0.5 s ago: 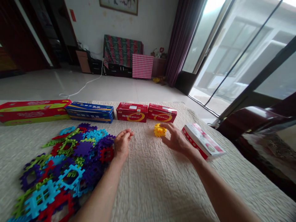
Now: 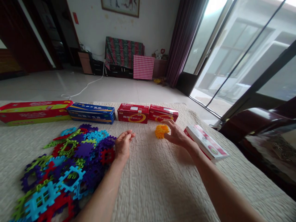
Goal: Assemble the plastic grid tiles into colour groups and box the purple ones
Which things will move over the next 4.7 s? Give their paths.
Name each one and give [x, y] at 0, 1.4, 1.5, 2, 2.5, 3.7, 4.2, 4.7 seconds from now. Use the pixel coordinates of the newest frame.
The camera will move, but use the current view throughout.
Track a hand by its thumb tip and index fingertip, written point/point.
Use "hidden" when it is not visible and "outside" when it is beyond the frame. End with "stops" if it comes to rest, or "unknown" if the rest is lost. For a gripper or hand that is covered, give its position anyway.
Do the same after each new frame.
left hand: [132, 134]/[131, 132] [132, 136]/[134, 133] [133, 138]/[136, 135] [127, 162]/[134, 160] [126, 163]/[133, 159] [74, 136]/[76, 132] [80, 133]/[80, 131] [82, 129]/[88, 124]
right hand: [167, 134]/[160, 123] [155, 151]/[152, 145] [154, 154]/[152, 147] [154, 156]/[151, 149] [154, 154]/[153, 149] [94, 170]/[95, 154] [101, 167]/[99, 158] [114, 153]/[116, 142]

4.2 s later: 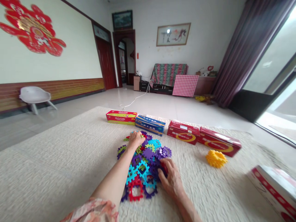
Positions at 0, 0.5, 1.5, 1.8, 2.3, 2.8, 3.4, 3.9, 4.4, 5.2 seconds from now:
yellow square frame tile: hidden hidden hidden hidden hidden [137, 129] [166, 153] [173, 159] [216, 155] [218, 155]
green lattice tile: hidden [149, 137] [158, 155] stops
left hand: [143, 137]/[142, 136] [147, 135]/[150, 133] [139, 138]/[141, 138] [136, 139]/[137, 139] [138, 140]/[138, 138] [135, 129]/[136, 125] [162, 150]/[164, 145] [168, 154]/[170, 150] [170, 151]/[171, 149] [170, 150]/[170, 148]
right hand: [161, 169]/[160, 161] [173, 162]/[174, 153] [180, 161]/[180, 154] [180, 161]/[179, 155] [180, 161]/[178, 155] [179, 161]/[177, 155] [170, 164]/[171, 152] [173, 167]/[174, 154] [222, 162]/[216, 146] [221, 165]/[227, 154]

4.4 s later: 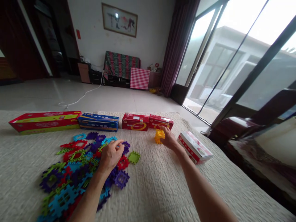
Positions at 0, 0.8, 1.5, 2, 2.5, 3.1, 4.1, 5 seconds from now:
left hand: [122, 145]/[124, 142] [121, 144]/[123, 142] [120, 144]/[122, 142] [120, 142]/[124, 140] [79, 144]/[84, 141] [65, 152]/[68, 147] [65, 147]/[74, 140] [86, 174]/[95, 166]
right hand: [163, 138]/[159, 128] [163, 141]/[166, 131] [159, 137]/[165, 131] [136, 157]/[136, 149] [132, 160]/[134, 153] [89, 158]/[83, 153] unknown

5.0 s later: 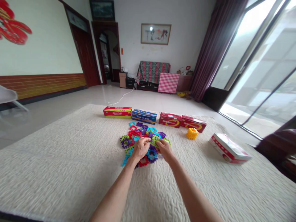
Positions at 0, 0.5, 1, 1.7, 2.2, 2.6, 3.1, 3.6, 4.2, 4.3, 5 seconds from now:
green solid tile: [167, 142] [167, 142] [167, 142] [169, 143] [169, 143] [170, 143] [171, 144] [180, 145] hidden hidden hidden
green square frame tile: [156, 141] [175, 144] [185, 145] stops
green lattice tile: [156, 138] [156, 138] [156, 138] [156, 138] [156, 138] [156, 138] [156, 138] [156, 139] [163, 137] [169, 137] [170, 141]
left hand: [146, 142]/[150, 139] [124, 137]/[124, 134] [130, 137]/[127, 134] [127, 138]/[126, 134] [122, 133]/[122, 132] [121, 133]/[122, 133] [122, 136]/[122, 130] [154, 136]/[154, 132] [160, 133]/[161, 131] [157, 132]/[157, 130] [155, 138]/[157, 135]
right hand: [157, 140]/[156, 140] [178, 141]/[180, 137] [166, 143]/[166, 142] [169, 145]/[168, 141] [169, 144]/[166, 142] [169, 144]/[166, 142] [169, 144]/[167, 142] [161, 146]/[163, 137] [167, 142]/[166, 138] [170, 142]/[170, 137] [170, 145]/[169, 141]

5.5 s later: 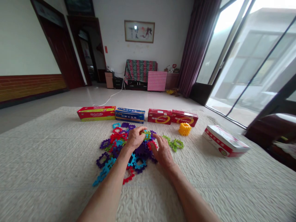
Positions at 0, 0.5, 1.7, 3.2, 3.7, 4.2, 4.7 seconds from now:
green grid tile: [147, 135] [150, 139] [167, 140] hidden hidden hidden hidden
green square frame tile: hidden hidden [136, 134] [156, 143] [161, 144] [161, 141] [161, 141]
green grid tile: hidden hidden hidden hidden [127, 147] [125, 146] [134, 143]
left hand: [143, 134]/[147, 129] [148, 137]/[152, 131] [134, 135]/[138, 136] [145, 137]/[149, 136] [127, 144]/[127, 141] [121, 144]/[123, 143] [132, 141]/[133, 140]
right hand: [152, 143]/[152, 135] [151, 146]/[149, 137] [157, 146]/[154, 141] [155, 142]/[155, 136] [160, 143]/[159, 136] [151, 145]/[148, 141] [138, 154]/[138, 142]

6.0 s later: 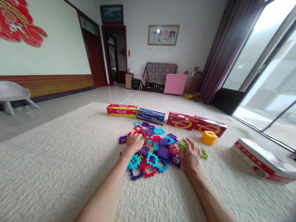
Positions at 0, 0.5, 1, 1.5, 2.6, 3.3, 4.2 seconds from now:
green grid tile: [143, 139] [142, 141] [162, 146] [171, 150] [189, 150] hidden hidden
green grid tile: hidden hidden hidden hidden [152, 140] [171, 152] [187, 148]
left hand: [141, 140]/[142, 136] [139, 138]/[143, 135] [157, 144]/[161, 143] [135, 138]/[138, 136] [147, 138]/[149, 136] [166, 150]/[169, 148] [140, 146]/[143, 143]
right hand: [182, 147]/[182, 140] [178, 148]/[176, 146] [172, 152]/[172, 146] [175, 152]/[175, 147] [204, 153]/[206, 148] [170, 159]/[174, 146] [180, 158]/[177, 151]

